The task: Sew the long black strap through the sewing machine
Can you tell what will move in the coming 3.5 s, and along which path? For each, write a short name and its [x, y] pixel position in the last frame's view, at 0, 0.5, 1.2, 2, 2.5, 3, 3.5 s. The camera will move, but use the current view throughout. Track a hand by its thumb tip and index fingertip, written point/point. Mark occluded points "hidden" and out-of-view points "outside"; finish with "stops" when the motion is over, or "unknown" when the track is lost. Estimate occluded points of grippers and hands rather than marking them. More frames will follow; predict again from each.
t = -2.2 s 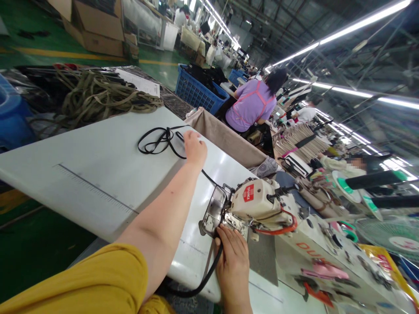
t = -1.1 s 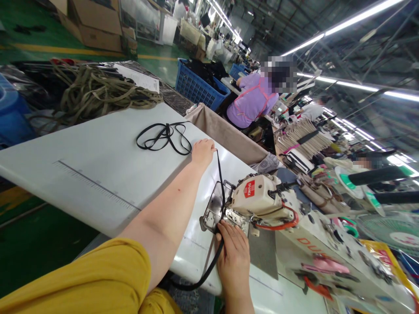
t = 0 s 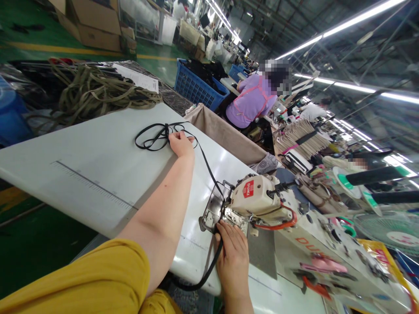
long black strap: [168, 134] [170, 139] [170, 139] [169, 138] [167, 135] [165, 140] [173, 145]
left hand: [179, 131]/[179, 131] [219, 151]/[224, 150] [216, 152]/[214, 152] [194, 134]/[193, 138] [174, 132]/[175, 132] [199, 130]/[195, 127] [219, 170]/[218, 169]

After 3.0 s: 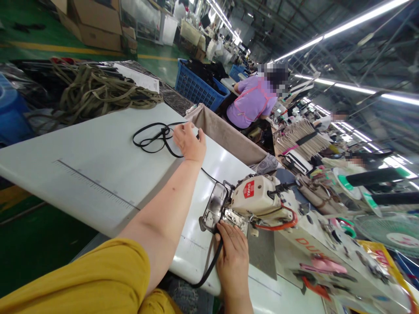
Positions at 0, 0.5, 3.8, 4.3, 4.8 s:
long black strap: [166, 140] [174, 144] [168, 144] [165, 140] [162, 138]
left hand: [200, 130]/[196, 127] [220, 170]/[219, 169] unknown

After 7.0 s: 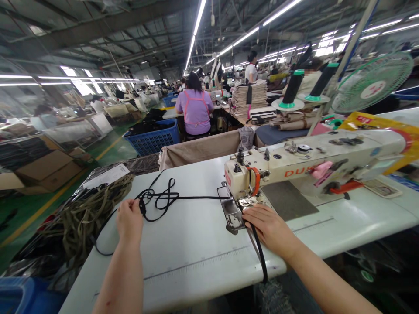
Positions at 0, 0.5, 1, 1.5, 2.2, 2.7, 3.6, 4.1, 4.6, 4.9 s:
long black strap: [168, 196] [152, 200] [150, 208] [146, 211] [154, 198] [148, 202] [142, 210] [140, 215] stops
left hand: [137, 200]/[135, 203] [123, 205]/[122, 210] unknown

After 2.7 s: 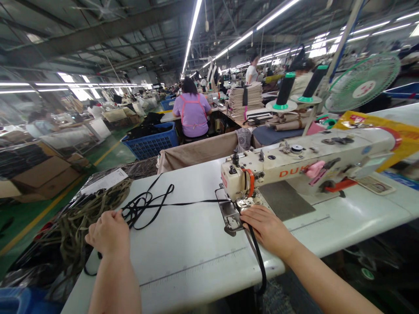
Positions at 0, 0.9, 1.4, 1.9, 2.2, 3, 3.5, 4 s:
long black strap: [145, 206] [140, 214] [137, 220] [137, 218] [136, 217] [137, 213] [157, 201] [147, 203]
left hand: [118, 210]/[117, 214] [85, 230]/[83, 235] unknown

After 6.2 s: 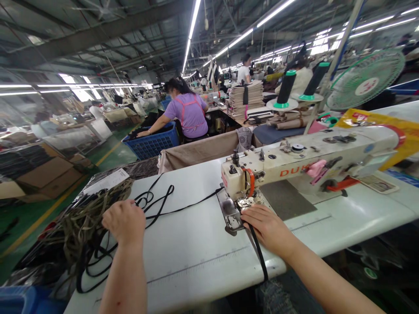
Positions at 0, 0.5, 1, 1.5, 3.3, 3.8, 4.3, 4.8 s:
long black strap: [148, 206] [138, 216] [137, 217] [135, 218] [154, 211] [152, 206] [151, 213] [149, 214]
left hand: [134, 205]/[134, 201] [218, 196]/[215, 192] [198, 193]/[200, 194] [185, 189]/[186, 190] unknown

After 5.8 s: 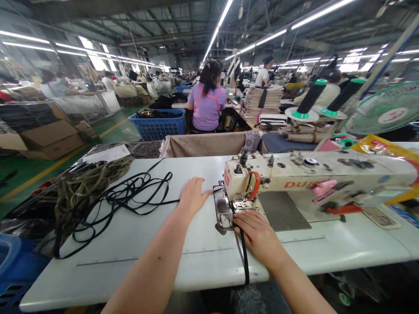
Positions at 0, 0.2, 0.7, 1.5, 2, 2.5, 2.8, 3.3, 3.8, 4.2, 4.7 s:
long black strap: [130, 195] [128, 196] [130, 196] [132, 195] [132, 194] [127, 196] [148, 187] [143, 187] [137, 193] [136, 196] [119, 201]
left hand: [209, 189]/[206, 182] [211, 193]/[210, 191] [200, 185]/[200, 188] [178, 176]/[177, 178] [162, 175]/[163, 176] [147, 176]/[148, 177] [139, 178]/[138, 179] [119, 181]/[120, 181] [95, 199]/[96, 187] [88, 203]/[83, 194] [152, 175]/[150, 169]

